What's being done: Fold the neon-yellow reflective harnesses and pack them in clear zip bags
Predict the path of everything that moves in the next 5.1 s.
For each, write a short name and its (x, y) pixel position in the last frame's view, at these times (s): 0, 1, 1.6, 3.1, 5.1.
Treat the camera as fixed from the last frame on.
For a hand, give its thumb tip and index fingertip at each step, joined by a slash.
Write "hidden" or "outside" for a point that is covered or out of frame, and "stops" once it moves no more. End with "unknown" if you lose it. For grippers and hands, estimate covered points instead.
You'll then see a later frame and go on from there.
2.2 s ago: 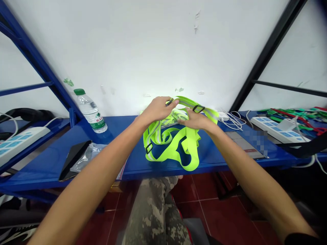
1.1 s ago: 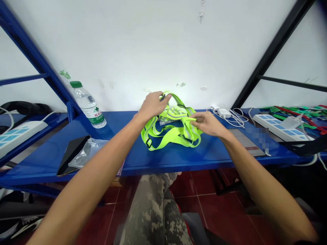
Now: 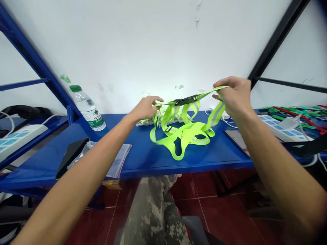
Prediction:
neon-yellow reflective harness: (185, 126) (180, 120) (178, 131) (171, 133) (172, 124)
left hand: (163, 108)/(166, 102) (139, 109)/(131, 112) (141, 125)/(143, 123) (174, 142)/(173, 132) (149, 95)/(153, 85)
right hand: (210, 92)/(208, 88) (212, 101)/(212, 99) (213, 110)/(210, 109) (183, 136)/(182, 129) unknown

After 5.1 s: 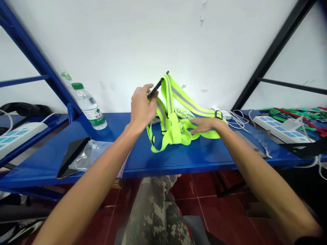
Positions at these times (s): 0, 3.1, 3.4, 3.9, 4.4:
neon-yellow reflective harness: (176, 124) (193, 118) (197, 118) (185, 115) (186, 116)
left hand: (154, 95)/(157, 85) (172, 122)/(170, 117) (183, 128)/(179, 119) (126, 91)/(130, 100) (150, 132)/(157, 130)

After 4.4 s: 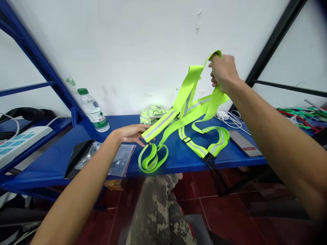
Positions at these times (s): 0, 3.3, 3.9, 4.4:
neon-yellow reflective harness: (185, 117) (176, 119) (175, 132) (174, 109)
left hand: (151, 133)/(157, 131) (119, 114)/(111, 109) (149, 127)/(146, 130) (98, 94)/(102, 99)
right hand: (209, 59)/(207, 65) (201, 74)/(201, 70) (198, 133)/(202, 129) (206, 96)/(208, 97)

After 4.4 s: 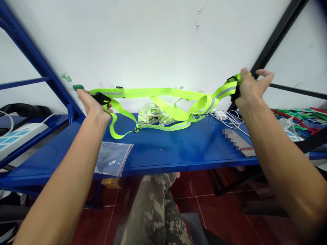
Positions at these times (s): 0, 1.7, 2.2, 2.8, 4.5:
neon-yellow reflective harness: (171, 108) (171, 131) (177, 140) (177, 142) (173, 120)
left hand: (93, 90)/(98, 96) (128, 102)/(119, 99) (157, 120)/(151, 116) (161, 126)/(153, 119) (137, 90)/(133, 89)
right hand: (204, 95)/(207, 96) (217, 94)/(223, 96) (175, 124)/(177, 123) (174, 127)/(176, 128) (214, 98)/(221, 97)

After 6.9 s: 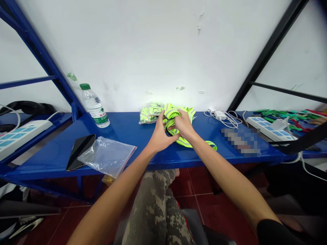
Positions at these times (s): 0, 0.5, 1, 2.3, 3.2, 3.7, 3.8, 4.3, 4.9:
neon-yellow reflective harness: (176, 122) (177, 119) (190, 117) (173, 135) (171, 134) (174, 133) stops
empty clear zip bag: (108, 156) (108, 156) (108, 156) (108, 156) (133, 131) (138, 128) stops
left hand: (178, 135)/(166, 109) (174, 131)/(166, 121) unknown
right hand: (172, 115)/(169, 115) (194, 90)/(185, 97) (237, 79)/(218, 87) (199, 137)/(200, 127) (178, 142)/(176, 135) (172, 115)/(176, 117) (171, 125)/(172, 117) (188, 100)/(184, 95) (186, 142)/(180, 126)

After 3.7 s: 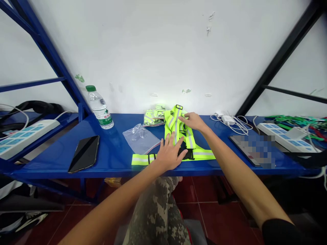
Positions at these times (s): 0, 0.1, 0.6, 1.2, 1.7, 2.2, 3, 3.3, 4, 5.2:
neon-yellow reflective harness: (179, 137) (178, 137) (180, 135) (179, 137) (179, 132) (177, 129) (173, 130) stops
left hand: (188, 151)/(185, 137) (188, 153)/(185, 139) (188, 154)/(186, 138) (192, 160)/(184, 148) (188, 151)/(181, 140) (180, 141)/(176, 135) (192, 142)/(187, 141) stops
right hand: (177, 119)/(182, 121) (176, 129)/(177, 120) (194, 104)/(190, 98) (191, 149)/(186, 131) (194, 144)/(193, 142) (201, 140)/(201, 140) (208, 137)/(208, 136) (207, 140)/(207, 136) (211, 138)/(211, 133) (209, 140)/(213, 133)

